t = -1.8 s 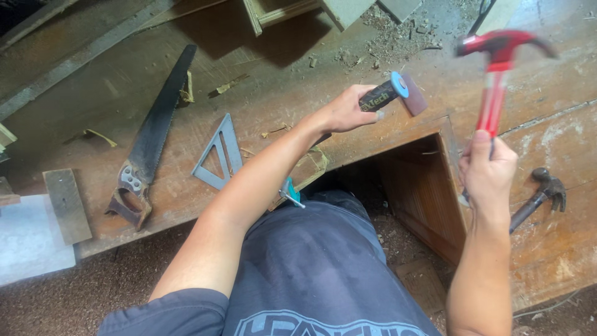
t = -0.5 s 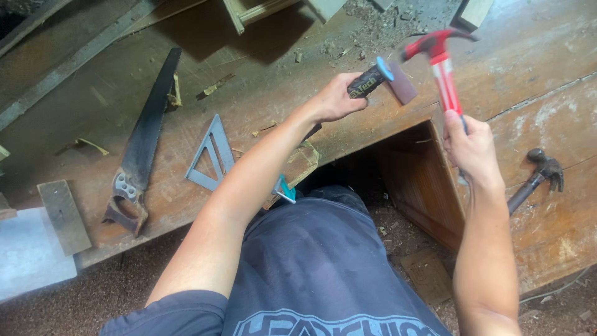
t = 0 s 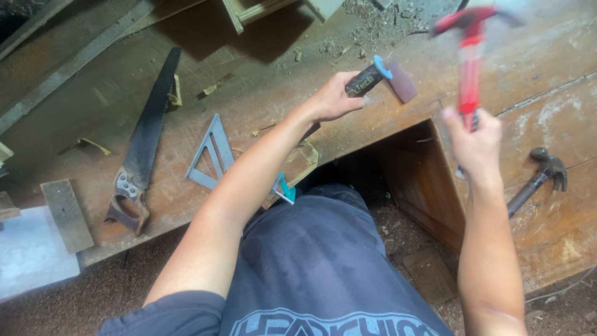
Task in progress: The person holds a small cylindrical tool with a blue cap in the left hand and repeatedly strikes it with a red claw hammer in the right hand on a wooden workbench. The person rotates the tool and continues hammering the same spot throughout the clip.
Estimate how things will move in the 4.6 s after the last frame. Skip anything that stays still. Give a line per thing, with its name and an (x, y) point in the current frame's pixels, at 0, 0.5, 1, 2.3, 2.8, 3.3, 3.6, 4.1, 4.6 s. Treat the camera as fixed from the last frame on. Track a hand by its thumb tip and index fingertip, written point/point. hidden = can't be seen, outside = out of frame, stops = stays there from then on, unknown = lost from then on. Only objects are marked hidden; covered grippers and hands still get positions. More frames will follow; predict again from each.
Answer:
red claw hammer: (469, 79) (431, 98) (444, 91) (462, 83) (418, 105) (454, 86) (444, 90) (421, 96) (445, 89)
black-handled chisel with blue cap: (354, 88) (346, 101) (345, 99) (335, 100) (341, 103) stops
left hand: (364, 104)/(367, 90) (356, 112)/(360, 98) (355, 114)/(356, 104) (348, 112)/(347, 100) (349, 114)/(352, 101) (349, 112)/(349, 99) (350, 112)/(350, 102) stops
right hand: (449, 113)/(452, 125) (431, 129)/(444, 136) (437, 119)/(443, 125) (439, 121)/(447, 136) (421, 134)/(431, 137) (433, 123)/(442, 137) (429, 126)/(439, 139) (424, 130)/(435, 136) (439, 130)/(445, 129)

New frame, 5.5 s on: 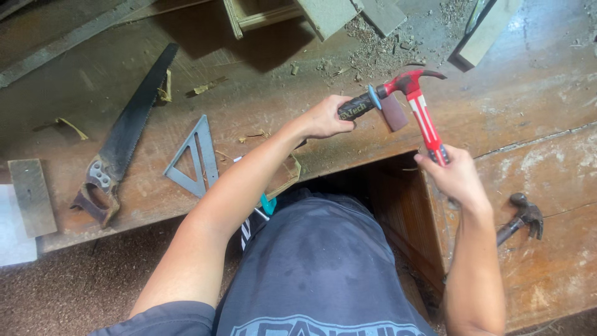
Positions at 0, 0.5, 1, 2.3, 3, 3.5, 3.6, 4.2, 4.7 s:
red claw hammer: (424, 119) (459, 104) (455, 92) (449, 90) (416, 104) (442, 103) (433, 104) (430, 105) (431, 96)
black-handled chisel with blue cap: (346, 113) (335, 101) (337, 102) (339, 102) (338, 103) (330, 101) (330, 95) (334, 100) (334, 101)
left hand: (351, 125)/(355, 110) (345, 116)/(343, 108) (348, 116)/(345, 107) (346, 116)/(342, 110) (345, 116)/(343, 107) (348, 112)/(343, 103) (351, 108)/(344, 100) (352, 111)/(353, 94) (350, 114)/(346, 107)
right hand: (418, 156)/(432, 165) (440, 141)/(448, 151) (433, 126)/(440, 136) (425, 129)/(433, 138) (415, 139)/(425, 145) (420, 138)/(427, 146) (414, 141)/(422, 148) (411, 141)/(419, 147) (410, 135)/(421, 142)

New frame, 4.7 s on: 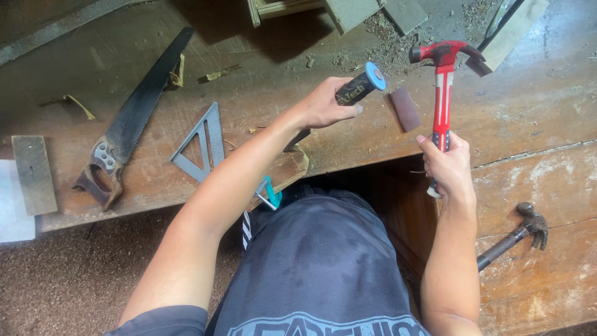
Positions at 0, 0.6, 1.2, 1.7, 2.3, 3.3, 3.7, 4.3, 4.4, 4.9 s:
red claw hammer: (443, 101) (454, 103) (427, 100) (447, 93) (429, 103) (428, 100) (495, 77) (470, 86) (462, 87) (456, 85)
left hand: (358, 112)/(355, 105) (355, 115)/(352, 105) (351, 114)/(347, 105) (353, 114)/(350, 106) (352, 113)/(351, 104) (349, 113)/(348, 105) (351, 112)/(349, 103) (350, 114)/(347, 107) stops
right hand: (417, 139)/(428, 146) (434, 136)/(444, 150) (419, 135)/(430, 146) (428, 131)/(435, 143) (424, 139)/(436, 146) (421, 139)/(432, 148) (451, 116)/(461, 126) (444, 126)/(451, 137) (444, 124)/(449, 136) (438, 129)/(444, 139)

